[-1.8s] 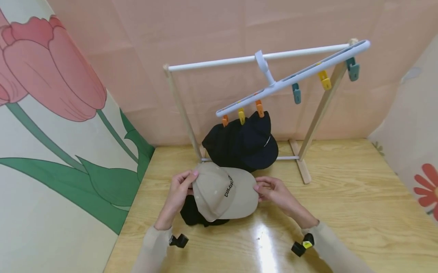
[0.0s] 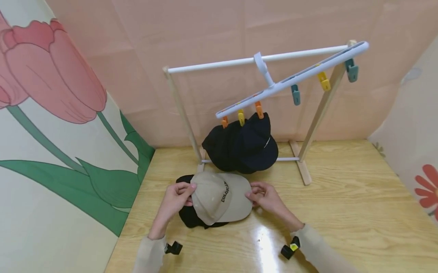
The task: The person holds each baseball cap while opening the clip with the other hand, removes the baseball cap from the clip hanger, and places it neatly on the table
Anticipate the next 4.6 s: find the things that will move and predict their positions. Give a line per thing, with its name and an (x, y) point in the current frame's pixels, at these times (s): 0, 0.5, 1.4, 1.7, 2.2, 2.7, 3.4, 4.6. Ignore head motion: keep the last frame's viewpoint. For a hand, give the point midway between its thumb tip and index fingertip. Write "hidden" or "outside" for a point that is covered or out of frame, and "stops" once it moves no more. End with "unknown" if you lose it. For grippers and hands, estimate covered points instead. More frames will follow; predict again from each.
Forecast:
left hand: (204, 187) (204, 189) (203, 195) (203, 195) (203, 195) (204, 190) (216, 172) (228, 150)
right hand: (256, 190) (255, 191) (257, 195) (256, 195) (256, 196) (260, 190) (268, 170) (276, 135)

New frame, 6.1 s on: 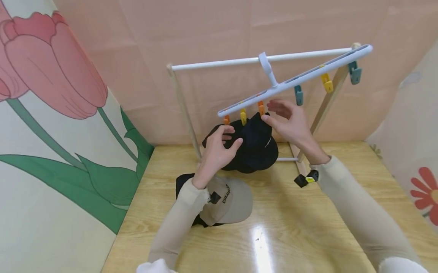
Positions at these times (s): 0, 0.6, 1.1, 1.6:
left hand: (246, 134) (250, 131) (254, 130) (257, 129)
right hand: (274, 109) (269, 105) (266, 103) (264, 105)

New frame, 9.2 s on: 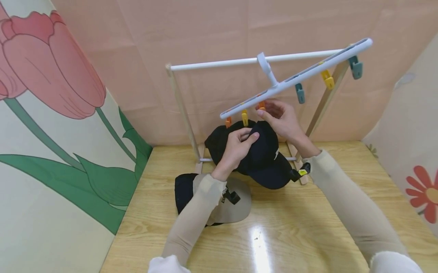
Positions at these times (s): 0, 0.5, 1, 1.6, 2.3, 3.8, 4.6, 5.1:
right hand: (266, 106) (270, 109) (277, 114) (284, 125) (287, 134) (308, 150) (307, 160) (309, 161)

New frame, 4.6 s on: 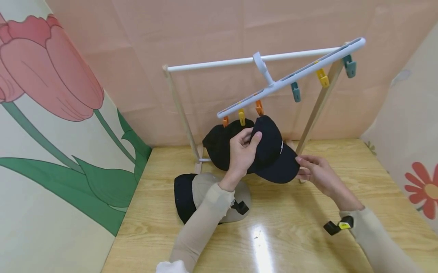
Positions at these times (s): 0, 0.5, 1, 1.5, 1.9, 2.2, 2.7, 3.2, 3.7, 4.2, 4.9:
navy baseball cap: (270, 150) (271, 153) (274, 157) (274, 164) (272, 171) (269, 174) (263, 177) (256, 182) (252, 185) (248, 186) (240, 187)
left hand: (269, 132) (268, 134) (267, 138) (265, 142) (262, 148) (259, 150) (253, 154) (245, 157) (242, 159) (236, 162) (226, 162)
right hand: (304, 158) (307, 159) (311, 161) (310, 164) (307, 168) (303, 171) (297, 173) (289, 177) (285, 179) (281, 179) (274, 180)

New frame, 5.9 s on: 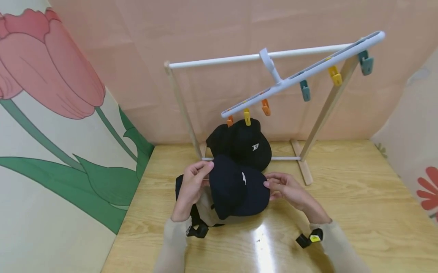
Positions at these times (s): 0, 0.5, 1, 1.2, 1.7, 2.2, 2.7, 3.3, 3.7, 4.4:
navy baseball cap: (236, 189) (236, 191) (232, 192) (233, 193) (232, 193) (232, 193) (231, 195) stops
left hand: (221, 166) (222, 170) (220, 172) (220, 173) (221, 173) (220, 174) (219, 179) (218, 183) (218, 185) (217, 178)
right hand: (271, 183) (270, 184) (267, 188) (266, 188) (265, 189) (266, 188) (264, 190) (265, 191) (265, 193) (268, 186)

